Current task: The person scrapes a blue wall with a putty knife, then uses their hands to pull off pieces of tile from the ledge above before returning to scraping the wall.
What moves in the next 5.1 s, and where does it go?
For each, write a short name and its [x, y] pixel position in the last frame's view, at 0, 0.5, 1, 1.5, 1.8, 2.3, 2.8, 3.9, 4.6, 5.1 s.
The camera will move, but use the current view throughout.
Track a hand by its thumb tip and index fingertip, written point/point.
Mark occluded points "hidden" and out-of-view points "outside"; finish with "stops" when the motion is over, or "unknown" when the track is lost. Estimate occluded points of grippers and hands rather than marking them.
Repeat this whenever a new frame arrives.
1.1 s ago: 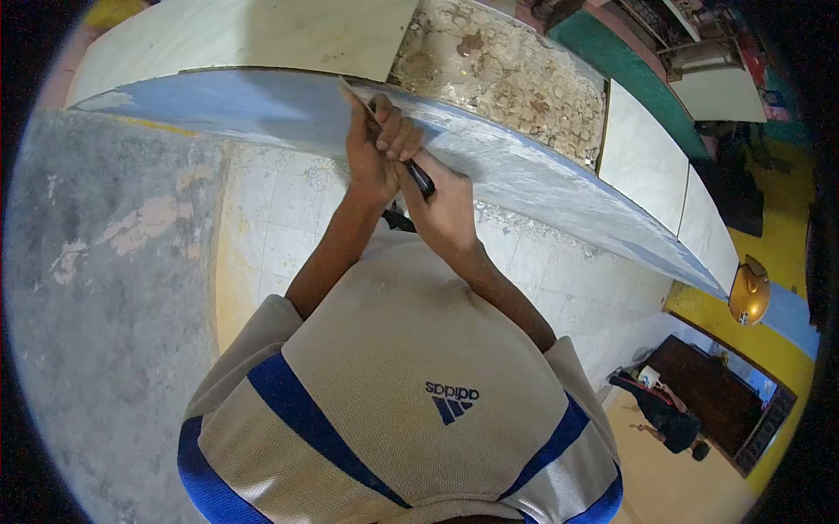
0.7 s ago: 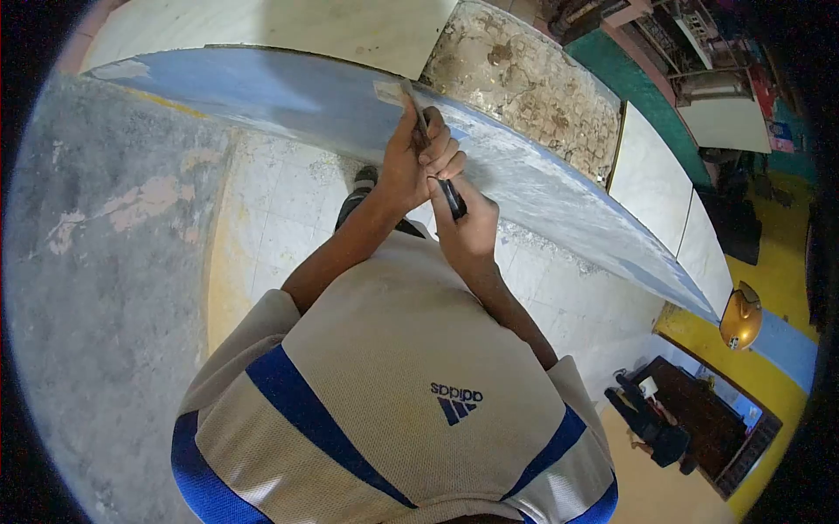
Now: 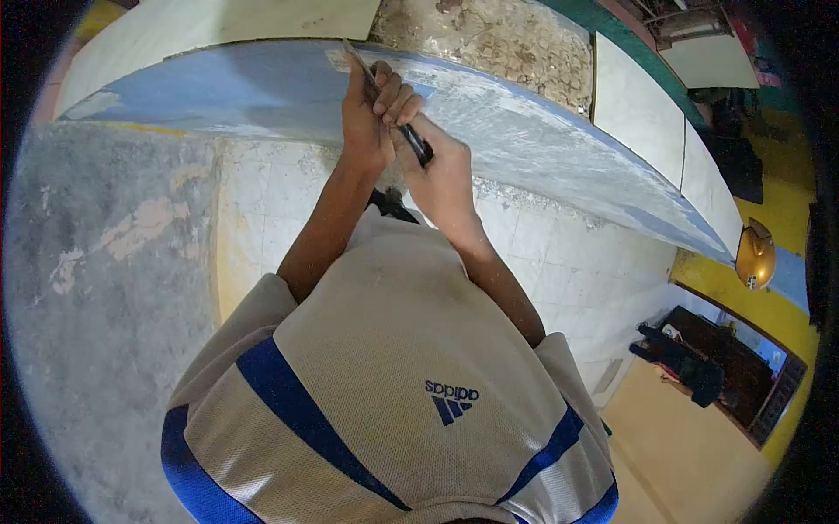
putty knife with black handle: [384, 101] [378, 99] [359, 148] [369, 107] [357, 114] [357, 114] [352, 117] [339, 164] [340, 129] [338, 108]
left hand: [346, 57]/[377, 84] [337, 57]/[369, 78] [262, 121]/[312, 99] [228, 198]/[262, 178] [228, 262]/[248, 247] [214, 273]/[231, 264] [220, 277]/[238, 264] [238, 264]/[254, 258] [317, 101]/[337, 105] [335, 88]/[350, 92]
right hand: [401, 140]/[403, 124] [393, 138]/[396, 122] [368, 164]/[353, 139] [373, 137]/[380, 107] [355, 143]/[365, 116] [348, 143]/[361, 117] [341, 147]/[354, 122] [344, 183]/[334, 186] [347, 135]/[341, 121] [337, 118]/[326, 123]

